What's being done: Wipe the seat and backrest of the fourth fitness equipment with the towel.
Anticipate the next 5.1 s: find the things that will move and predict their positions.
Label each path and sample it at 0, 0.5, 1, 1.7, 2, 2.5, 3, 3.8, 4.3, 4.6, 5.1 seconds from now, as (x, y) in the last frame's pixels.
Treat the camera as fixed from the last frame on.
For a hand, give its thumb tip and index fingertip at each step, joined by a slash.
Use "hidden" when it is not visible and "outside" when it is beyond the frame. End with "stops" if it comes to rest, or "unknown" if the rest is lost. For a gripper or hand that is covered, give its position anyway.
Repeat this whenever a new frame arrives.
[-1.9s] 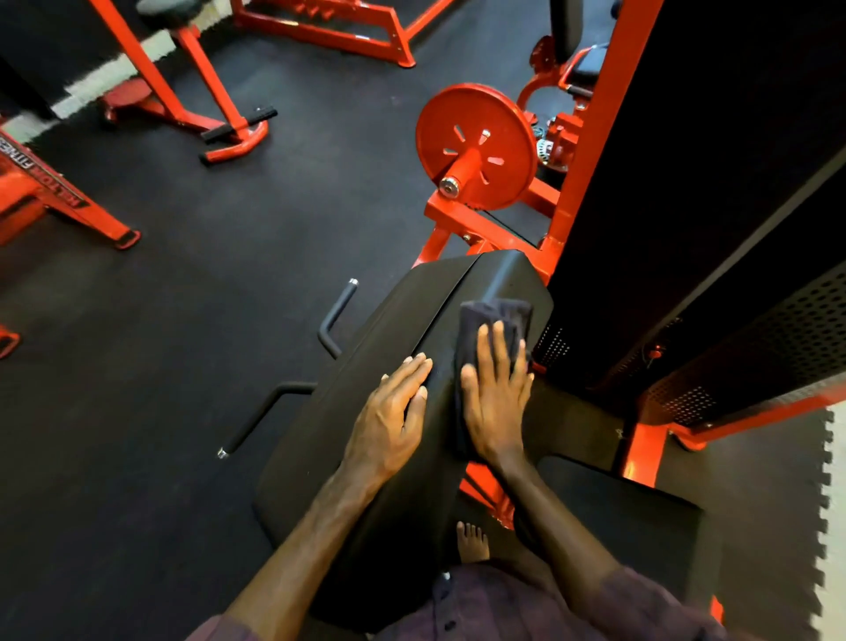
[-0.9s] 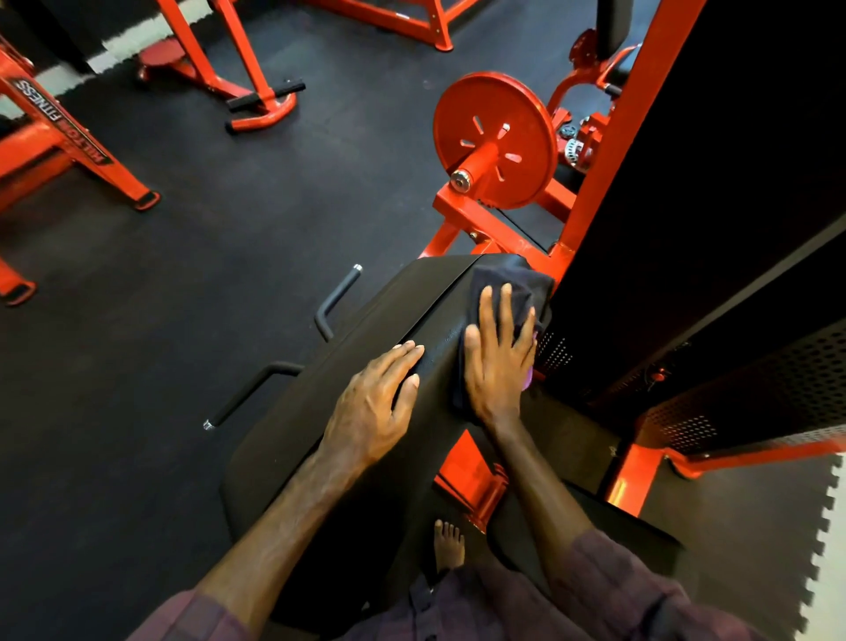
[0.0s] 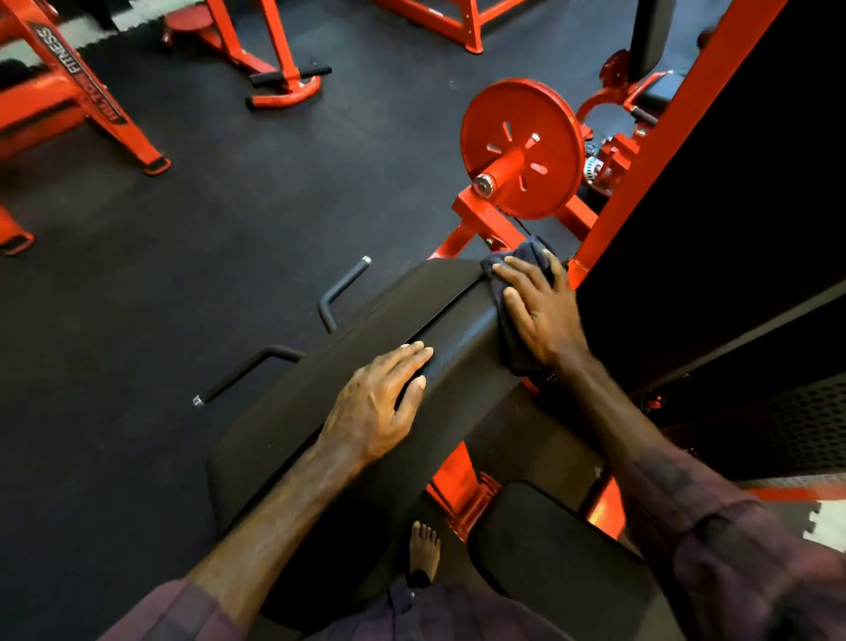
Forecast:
dark grey and purple towel: (521, 293) (502, 304) (454, 353) (371, 425) (323, 460) (258, 451) (246, 478) (270, 449) (317, 402) (331, 396) (333, 381)
left hand: (417, 378)/(424, 348) (414, 382)/(415, 354) (371, 425)/(376, 396) (291, 486)/(303, 461) (227, 535)/(236, 515) (173, 526)/(173, 502) (207, 481)/(204, 471) (228, 475)/(212, 459) (237, 455)/(218, 446) (255, 444)/(236, 435) (275, 431)/(258, 421)
right hand: (510, 281)/(499, 265) (479, 287)/(472, 273) (428, 363)/(417, 343) (335, 451)/(332, 420) (279, 511)/(280, 462) (240, 417)/(224, 395) (205, 512)/(193, 480) (249, 461)/(237, 440) (291, 413)/(274, 394) (311, 406)/(289, 389) (306, 396)/(291, 379)

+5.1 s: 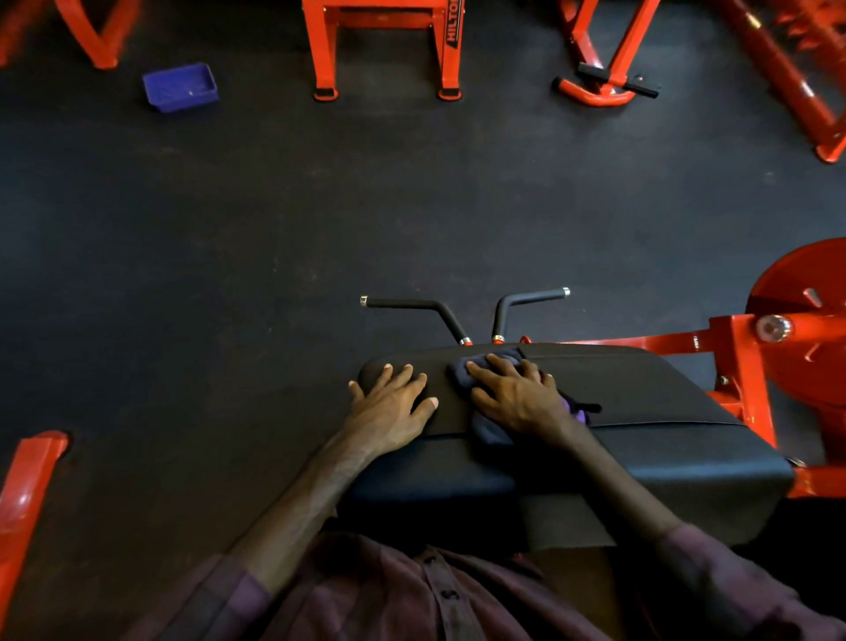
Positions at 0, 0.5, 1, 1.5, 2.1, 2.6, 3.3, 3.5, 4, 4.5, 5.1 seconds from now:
dark grey and purple towel: (502, 397) (520, 413) (561, 414) (583, 400) (612, 412) (662, 397) (643, 381) (613, 368) (591, 358) (558, 357) (518, 358)
left hand: (434, 397)/(422, 373) (451, 401)/(447, 376) (465, 401)/(460, 376) (490, 401)/(482, 375) (496, 401)/(489, 374) (503, 400)/(494, 372) (504, 400)/(495, 371) (502, 400)/(494, 370) (503, 401)/(493, 371) (497, 398)/(487, 367) (461, 395)/(451, 367)
right hand: (475, 391)/(469, 364) (494, 416)/(484, 385) (542, 409)/(529, 383) (549, 390)/(543, 366) (590, 404)/(572, 380) (640, 389)/(629, 370) (625, 371)/(613, 357) (594, 361)/(586, 344) (574, 349)/(568, 338) (536, 349)/(527, 335) (507, 349)/(502, 336)

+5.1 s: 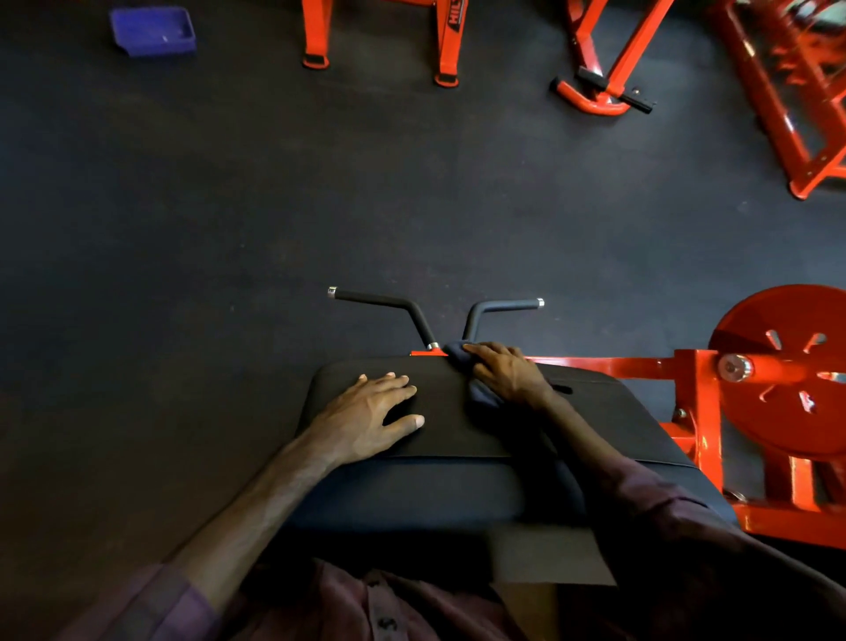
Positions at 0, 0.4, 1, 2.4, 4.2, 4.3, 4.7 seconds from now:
dark grey and purple towel: (482, 374) (448, 372) (369, 385) (440, 373) (593, 387) (607, 392) (640, 406)
left hand: (417, 415)/(411, 381) (379, 408)/(376, 375) (326, 395)/(316, 373) (367, 366)/(365, 355) (511, 369)/(505, 362) (513, 370)/(508, 363) (532, 372)/(526, 362)
right hand: (472, 365)/(469, 349) (439, 362)/(434, 346) (359, 367)/(354, 350) (412, 344)/(428, 354) (579, 369)/(582, 370) (592, 373)/(593, 371) (633, 388)/(615, 373)

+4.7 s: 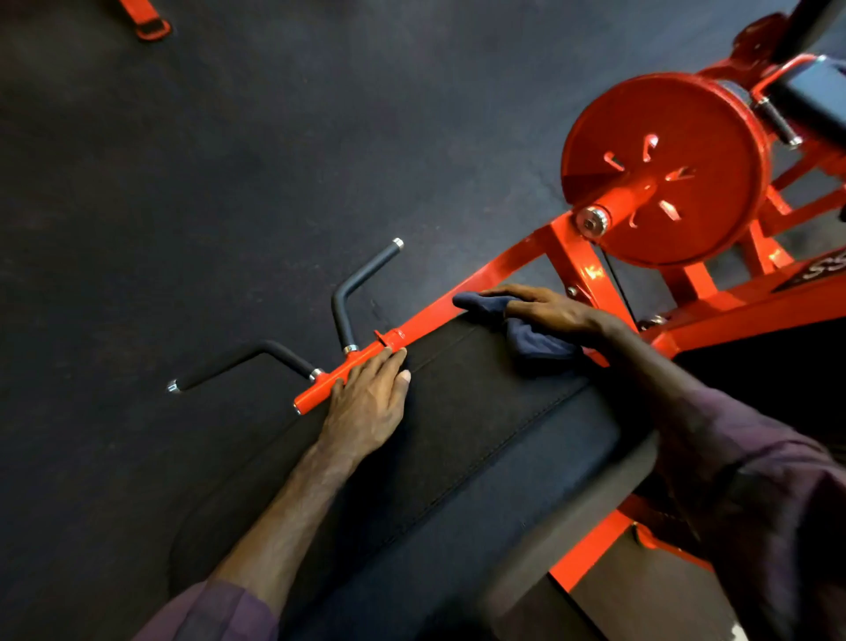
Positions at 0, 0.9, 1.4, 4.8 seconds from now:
dark grey and purple towel: (529, 328) (619, 375) (645, 426) outside
left hand: (404, 373)/(400, 353) (452, 393)/(451, 357) (607, 506)/(607, 430) outside
right hand: (512, 315)/(490, 305) (600, 365)/(573, 341) (652, 394)/(637, 379) outside

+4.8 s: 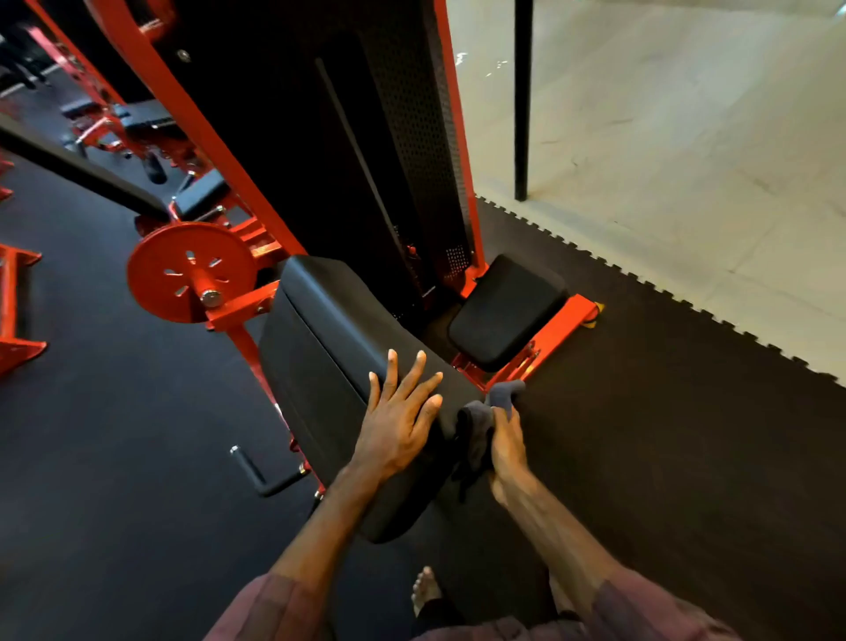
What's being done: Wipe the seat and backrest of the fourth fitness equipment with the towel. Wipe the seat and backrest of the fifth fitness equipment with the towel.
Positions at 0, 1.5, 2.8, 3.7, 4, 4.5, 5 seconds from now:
dark grey and purple towel: (481, 426) (397, 517) outside outside outside outside outside
left hand: (435, 395)/(437, 370) (391, 446)/(410, 406) outside outside outside outside outside
right hand: (496, 387)/(478, 404) (407, 520)/(440, 500) outside outside outside outside outside

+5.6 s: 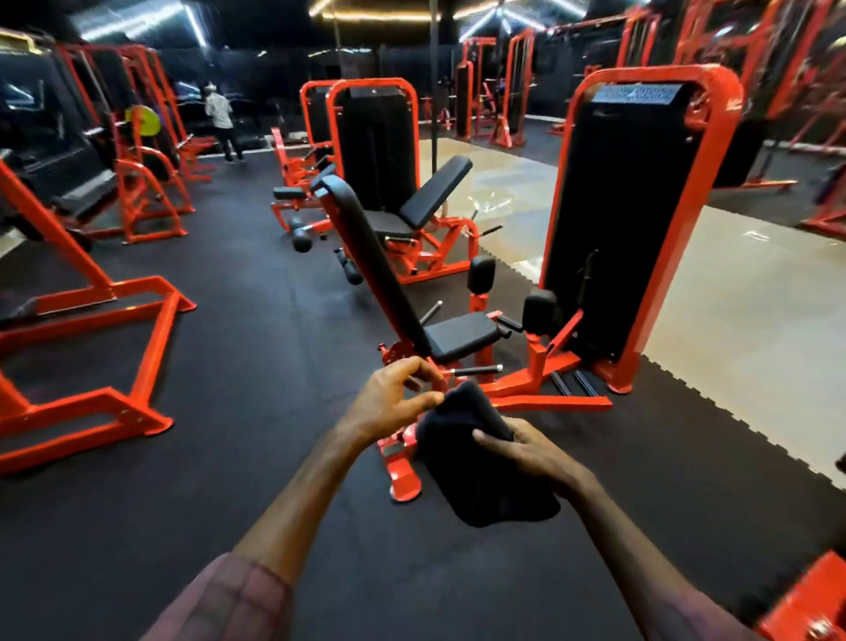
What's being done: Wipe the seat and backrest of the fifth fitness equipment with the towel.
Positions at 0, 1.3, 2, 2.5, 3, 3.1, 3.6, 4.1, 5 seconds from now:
dark grey and purple towel: (480, 459) (495, 295) (480, 327) (478, 326) (485, 322) (481, 321) (470, 323) stops
left hand: (438, 401)/(437, 384) (455, 336)/(448, 330) (458, 348)/(442, 343) stops
right hand: (472, 434)/(468, 433) (491, 295)/(490, 291) (470, 324)/(470, 314) (470, 328)/(466, 318) (478, 322)/(474, 313) (471, 319)/(470, 309) (459, 322)/(454, 315) (467, 326)/(457, 322) (461, 323)/(454, 314)

